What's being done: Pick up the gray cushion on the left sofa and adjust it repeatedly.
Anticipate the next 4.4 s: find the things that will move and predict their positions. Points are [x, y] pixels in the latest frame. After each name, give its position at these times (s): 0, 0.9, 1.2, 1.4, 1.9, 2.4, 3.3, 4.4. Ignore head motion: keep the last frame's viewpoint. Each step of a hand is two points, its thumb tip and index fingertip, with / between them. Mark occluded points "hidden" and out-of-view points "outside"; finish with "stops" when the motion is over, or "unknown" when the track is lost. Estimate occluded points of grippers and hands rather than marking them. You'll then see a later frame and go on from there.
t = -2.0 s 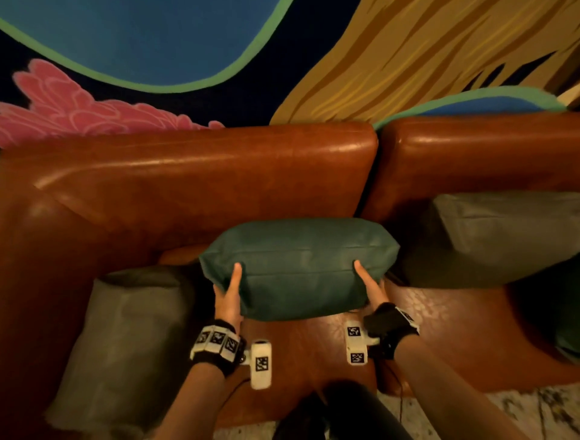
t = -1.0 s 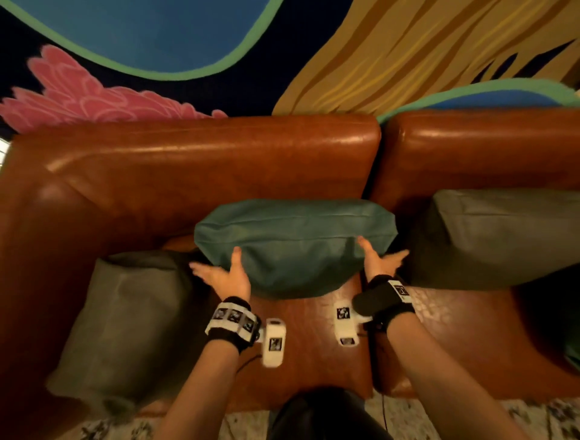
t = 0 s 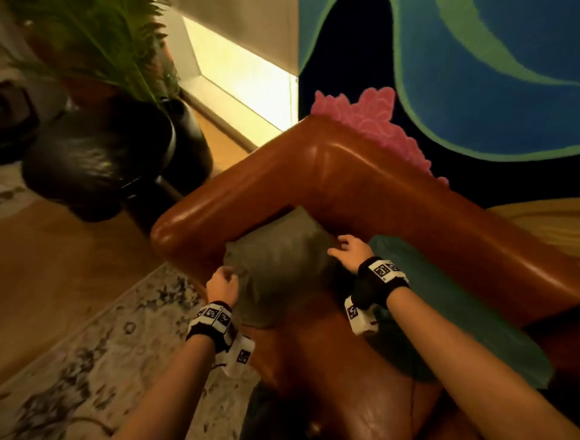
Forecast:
gray cushion: [279, 263] [283, 268] [280, 273] [280, 253] [277, 254] [266, 259] [262, 267] [266, 235]
left hand: [233, 275]/[233, 271] [264, 285]/[260, 278] [258, 284]/[257, 281] [214, 276]/[217, 267] [220, 256]/[215, 263] [194, 264]/[187, 278] [221, 281]/[214, 262] [234, 247]/[246, 252]
right hand: [327, 250]/[340, 238] [311, 253]/[314, 248] [303, 255]/[309, 247] [331, 213]/[328, 208] [324, 212]/[323, 213] [343, 200]/[340, 199] [276, 260]/[270, 236] [226, 274]/[224, 256]

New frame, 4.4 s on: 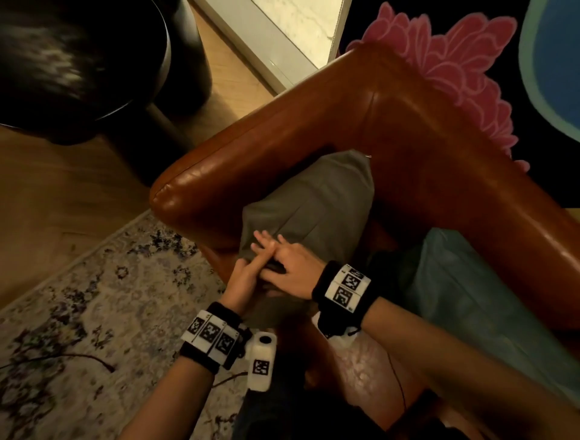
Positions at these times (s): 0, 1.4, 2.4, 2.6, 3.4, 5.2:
gray cushion: [310, 222] [312, 224] [354, 193] [324, 200] [296, 226] [295, 216]
left hand: [276, 244]/[286, 247] [243, 259]/[255, 267] [242, 233]/[282, 246] [252, 248]/[265, 250] [209, 245]/[218, 247] [220, 239]/[218, 247]
right hand: [260, 274]/[254, 245] [232, 286]/[243, 264] [245, 247]/[268, 241] [242, 254]/[250, 258] [371, 149]/[383, 180] [338, 221]/[331, 232]

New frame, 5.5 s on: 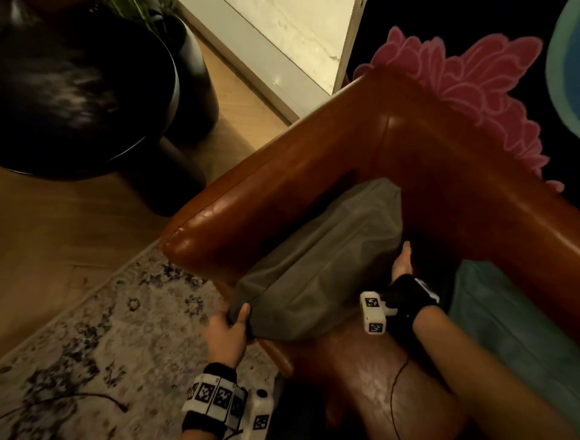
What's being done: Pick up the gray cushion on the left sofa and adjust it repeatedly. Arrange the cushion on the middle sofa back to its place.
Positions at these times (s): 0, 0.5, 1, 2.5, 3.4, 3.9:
gray cushion: [319, 263] [317, 259] [341, 251] [341, 251] hidden hidden
left hand: [248, 300]/[243, 311] [240, 306]/[238, 335] [294, 311]/[270, 282] [536, 399]/[545, 355] outside outside
right hand: [401, 237]/[389, 254] [406, 181]/[413, 180] [332, 286]/[332, 250] outside outside outside

